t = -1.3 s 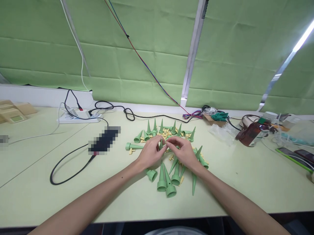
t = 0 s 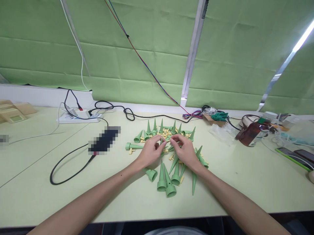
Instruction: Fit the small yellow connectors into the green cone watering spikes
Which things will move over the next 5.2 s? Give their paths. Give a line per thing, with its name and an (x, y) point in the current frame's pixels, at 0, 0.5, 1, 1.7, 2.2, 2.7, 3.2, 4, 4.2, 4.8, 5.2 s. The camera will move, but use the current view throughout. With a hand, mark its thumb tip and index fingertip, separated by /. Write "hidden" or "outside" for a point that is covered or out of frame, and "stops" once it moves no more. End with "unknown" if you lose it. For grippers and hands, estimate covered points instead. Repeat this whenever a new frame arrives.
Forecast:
right hand: (171, 139)/(170, 141) (173, 137)/(172, 140) (172, 138)/(171, 140) (171, 140)/(170, 143) (170, 143)/(168, 146) (169, 142)/(170, 147) (170, 139)/(173, 149) (170, 140)/(177, 151) (170, 140)/(170, 147) (170, 142)/(170, 148) (169, 141)/(175, 152)

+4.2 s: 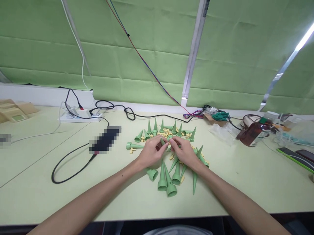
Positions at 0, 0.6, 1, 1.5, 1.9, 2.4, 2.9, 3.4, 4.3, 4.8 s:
green cone watering spike: (163, 143) (162, 143) (164, 144) (163, 143) (163, 143) (163, 144) (164, 144) (164, 144) (166, 146) (177, 143)
left hand: (168, 143)/(168, 145) (168, 144)/(169, 146) (168, 146)/(169, 148) (167, 144)/(168, 145) (167, 144)/(168, 146) (168, 145)/(168, 147) (168, 145)/(169, 147) (167, 146)/(167, 145) (167, 150)/(171, 140) (171, 158)/(167, 164)
right hand: (170, 139)/(171, 147) (171, 142)/(171, 147) (170, 140)/(176, 151) (170, 143)/(168, 144) (170, 142)/(170, 146) (170, 142)/(171, 148) (170, 141)/(175, 150) (168, 143)/(168, 145) (169, 144)/(170, 148) (172, 140)/(175, 146)

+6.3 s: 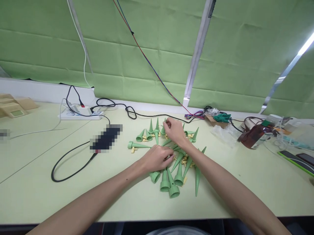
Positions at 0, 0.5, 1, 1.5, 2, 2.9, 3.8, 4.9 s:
green cone watering spike: (167, 124) (167, 115) (165, 121) stops
left hand: (173, 155)/(167, 161) (167, 146)/(164, 151) (169, 149)/(166, 155) (170, 152)/(165, 158) (172, 154)/(167, 159) (171, 155)/(166, 160) (171, 155)/(166, 160) (167, 139)/(166, 147)
right hand: (165, 123)/(166, 127) (170, 108)/(169, 112) (166, 112)/(166, 116) (166, 113)/(166, 111) (164, 135)/(156, 130) (165, 137)/(155, 130) (158, 133)/(160, 133) (172, 134)/(172, 138)

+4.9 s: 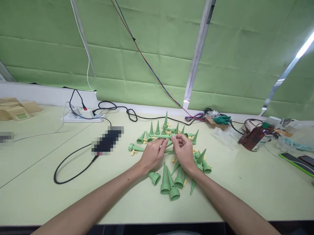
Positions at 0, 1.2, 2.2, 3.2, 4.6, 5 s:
left hand: (168, 141)/(166, 149) (163, 136)/(162, 136) (161, 133)/(162, 139) (165, 138)/(165, 140) (167, 143)/(165, 148) (167, 143)/(166, 148)
right hand: (172, 136)/(173, 140) (169, 155)/(171, 157) (173, 157)/(169, 156) (171, 144)/(166, 141) (170, 145)/(166, 142) (171, 147)/(165, 143)

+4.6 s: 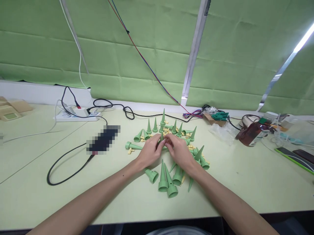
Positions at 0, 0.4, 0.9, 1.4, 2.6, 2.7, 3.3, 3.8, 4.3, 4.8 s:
left hand: (164, 141)/(162, 146) (164, 141)/(164, 146) (164, 141)/(164, 145) (165, 141)/(163, 146) (170, 144)/(169, 144) (170, 144)/(170, 142) (170, 146)/(172, 141) (167, 140)/(171, 140) (162, 135)/(172, 136) (164, 135)/(172, 137)
right hand: (167, 143)/(163, 140) (168, 144)/(162, 140) (169, 146)/(162, 140) (169, 146)/(162, 140) (171, 147)/(164, 141) (171, 147)/(164, 141) (171, 148)/(167, 140) (168, 142)/(169, 139) (169, 139)/(172, 136) (169, 136)/(174, 134)

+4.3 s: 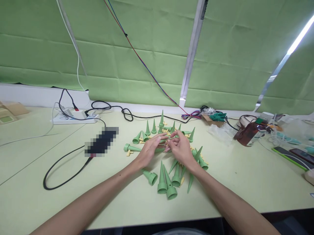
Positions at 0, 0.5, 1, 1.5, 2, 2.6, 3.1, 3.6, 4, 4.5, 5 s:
green cone watering spike: (164, 140) (165, 138) (165, 139) (163, 142) (164, 143) (163, 145) (163, 145) (162, 145) (160, 140) (158, 139) (157, 139)
left hand: (161, 137)/(171, 138) (163, 137)/(171, 138) (169, 144)/(170, 133) (170, 150)/(172, 135) (170, 150)/(173, 137) (168, 151)/(170, 139) (168, 150)/(170, 139) (169, 148)/(170, 139) (166, 141)/(166, 136) (164, 139)/(162, 135) (163, 138)/(161, 135)
right hand: (168, 140)/(171, 138) (168, 138)/(173, 136) (168, 137)/(173, 136) (169, 139)/(170, 137) (169, 140)/(167, 139) (169, 141)/(165, 142) (168, 141)/(165, 142) (168, 141)/(164, 141) (168, 141)/(163, 141) (166, 142)/(163, 144) (165, 145)/(162, 145)

